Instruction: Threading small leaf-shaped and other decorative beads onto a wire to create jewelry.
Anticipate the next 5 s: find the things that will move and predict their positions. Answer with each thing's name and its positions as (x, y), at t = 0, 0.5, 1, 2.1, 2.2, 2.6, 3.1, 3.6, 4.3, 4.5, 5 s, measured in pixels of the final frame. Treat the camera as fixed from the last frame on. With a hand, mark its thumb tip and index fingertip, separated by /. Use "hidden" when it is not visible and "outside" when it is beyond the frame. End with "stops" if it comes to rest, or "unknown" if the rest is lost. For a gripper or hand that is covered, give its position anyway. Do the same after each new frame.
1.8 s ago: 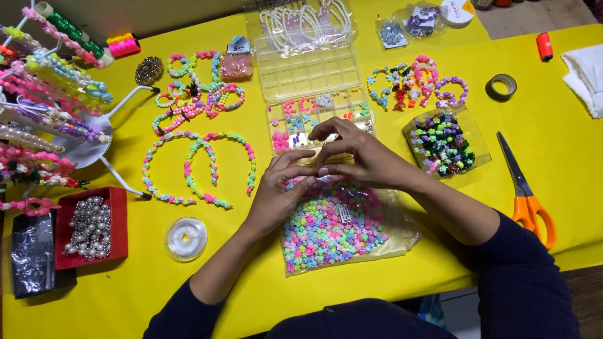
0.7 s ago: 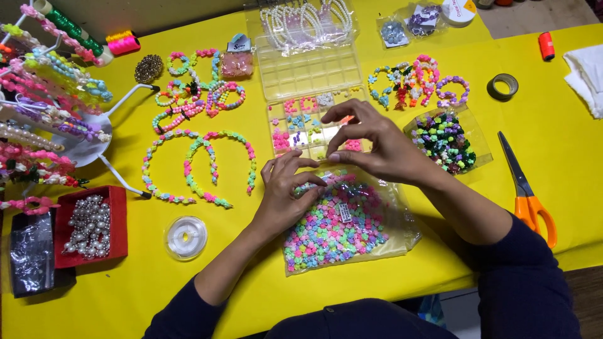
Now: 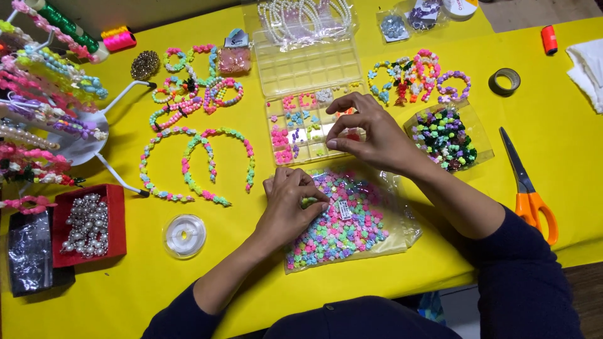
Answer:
thin clear beading wire with a blue bead: (328, 174) (318, 164) (316, 170) (311, 175) (311, 174) (311, 174) (311, 176) (313, 173) (314, 176) stops
left hand: (325, 205)/(326, 204) (315, 175)/(318, 166) (311, 172)/(318, 157) (312, 174)/(314, 176) (312, 174)/(314, 178) (311, 174)/(313, 178) (311, 175)/(313, 178) (310, 173)/(313, 177) (316, 179)/(319, 182) (305, 172)/(311, 164) (318, 174)/(325, 173)
right hand: (329, 143)/(333, 142) (323, 154)/(326, 153) (317, 172)/(316, 171) (364, 100)/(361, 98) (356, 108)/(353, 107) (347, 110)/(343, 108) (340, 104)/(345, 103) (317, 172)/(312, 163) (318, 172)/(315, 171) (317, 176)/(315, 175) (321, 188)/(320, 187)

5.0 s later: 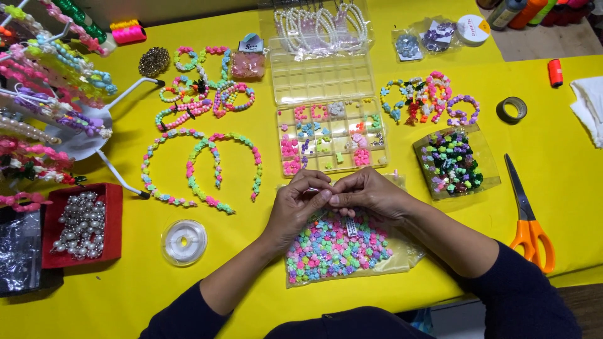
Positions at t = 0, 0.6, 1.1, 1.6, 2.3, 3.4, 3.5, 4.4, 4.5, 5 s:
left hand: (330, 190)/(336, 189) (329, 190)/(332, 192) (337, 195)/(337, 198) (324, 192)/(326, 192) (325, 190)/(318, 181) (328, 195)/(329, 196) stops
right hand: (330, 203)/(328, 202) (338, 190)/(332, 177) (339, 197)/(334, 189) (330, 199)/(327, 190) (328, 200)/(325, 193) (340, 186)/(333, 179) (339, 187)/(332, 180) (339, 190)/(334, 176) (338, 191)/(334, 177) (336, 195)/(332, 179)

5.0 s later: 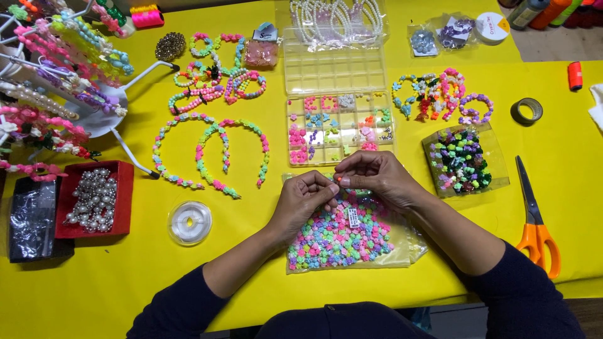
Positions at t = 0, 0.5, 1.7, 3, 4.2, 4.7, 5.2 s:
thin clear beading wire with a blue bead: (335, 186) (336, 187) (338, 189) (338, 193) (347, 194) (331, 194) (328, 189)
left hand: (338, 188)/(338, 189) (336, 188)/(337, 189) (339, 188)/(338, 190) (330, 178)/(359, 187) (341, 195)/(354, 198) (336, 186)/(346, 190) (331, 178)/(344, 182)
right hand: (342, 185)/(339, 168) (340, 190)/(336, 172) (342, 188)/(340, 178) (389, 99)/(384, 98) (387, 128)/(389, 127) (363, 126)/(367, 105) (329, 174)/(329, 171)

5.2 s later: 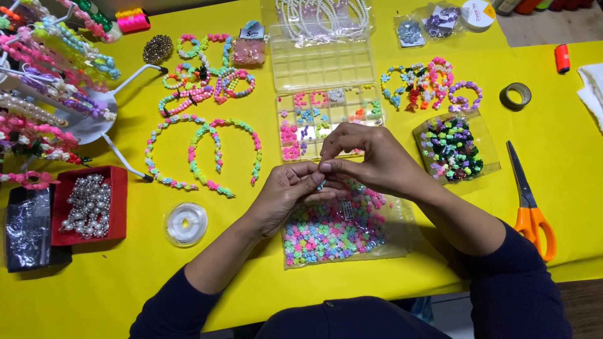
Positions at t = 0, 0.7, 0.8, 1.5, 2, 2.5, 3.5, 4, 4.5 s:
thin clear beading wire with a blue bead: (320, 183) (321, 176) (321, 176) (319, 181) (321, 183) (323, 177) (325, 178) (325, 178) (337, 184)
left hand: (324, 172)/(337, 176) (322, 167)/(336, 169) (322, 168)/(335, 168) (323, 168)/(334, 170) (325, 171)/(335, 174) (326, 175)/(342, 174) (332, 178)/(341, 175) (330, 183)/(336, 178) (336, 189)/(340, 188)
right hand: (321, 168)/(320, 165) (326, 164)/(327, 166) (325, 164)/(326, 166) (341, 153)/(345, 155) (321, 169)/(319, 165) (325, 170)/(326, 167) (328, 172)/(329, 174) (329, 172)/(329, 173) (370, 120)/(376, 118)

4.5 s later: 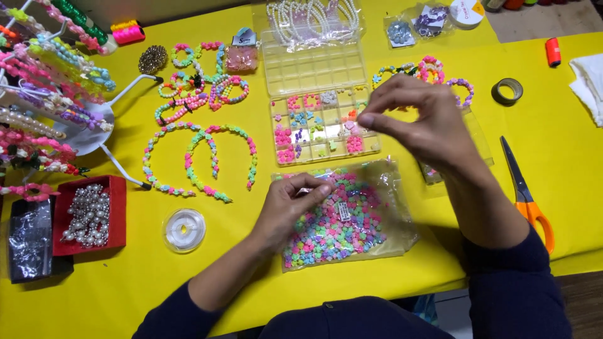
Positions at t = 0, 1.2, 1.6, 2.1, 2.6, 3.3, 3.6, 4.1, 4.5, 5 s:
thin clear beading wire with a blue bead: (329, 185) (313, 158) (309, 156) (310, 162) (308, 162) (314, 162) (318, 165) (321, 168) stops
left hand: (329, 190)/(334, 188) (308, 147)/(316, 129) (311, 155)/(314, 148) (309, 160)/(312, 161) (307, 160)/(310, 160) (312, 162)/(314, 160) (316, 164)/(317, 164) (318, 168)/(321, 169) stops
right hand: (358, 121)/(364, 119) (316, 159)/(318, 155) (315, 153)/(314, 150) (344, 114)/(343, 111) (314, 116)/(314, 115) (330, 151)/(328, 144) (339, 157)/(335, 149) stops

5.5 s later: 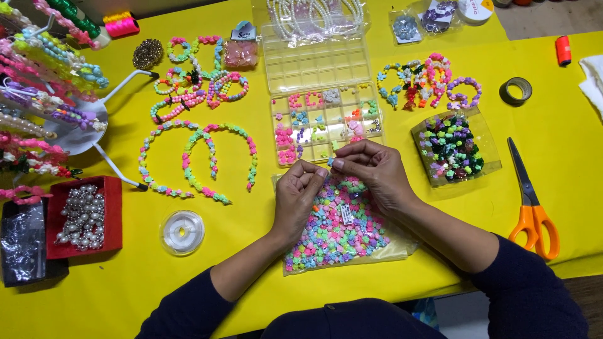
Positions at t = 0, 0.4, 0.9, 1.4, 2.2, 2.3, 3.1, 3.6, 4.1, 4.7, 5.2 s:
light blue decorative bead: (331, 162) (329, 166) (329, 168) (339, 162) hidden hidden (344, 160) (337, 156) stops
left hand: (323, 170)/(325, 172) (323, 169)/(326, 172) (320, 170)/(325, 173) (313, 165)/(319, 170) (324, 168)/(326, 168) (320, 170)/(323, 170) (316, 165)/(317, 169) stops
right hand: (336, 165)/(338, 153) (333, 169)/(332, 154) (334, 171)/(333, 161) (341, 162)/(336, 155) (332, 169)/(330, 163) (333, 169)/(330, 163) (344, 165)/(354, 167) (338, 163)/(339, 153) stops

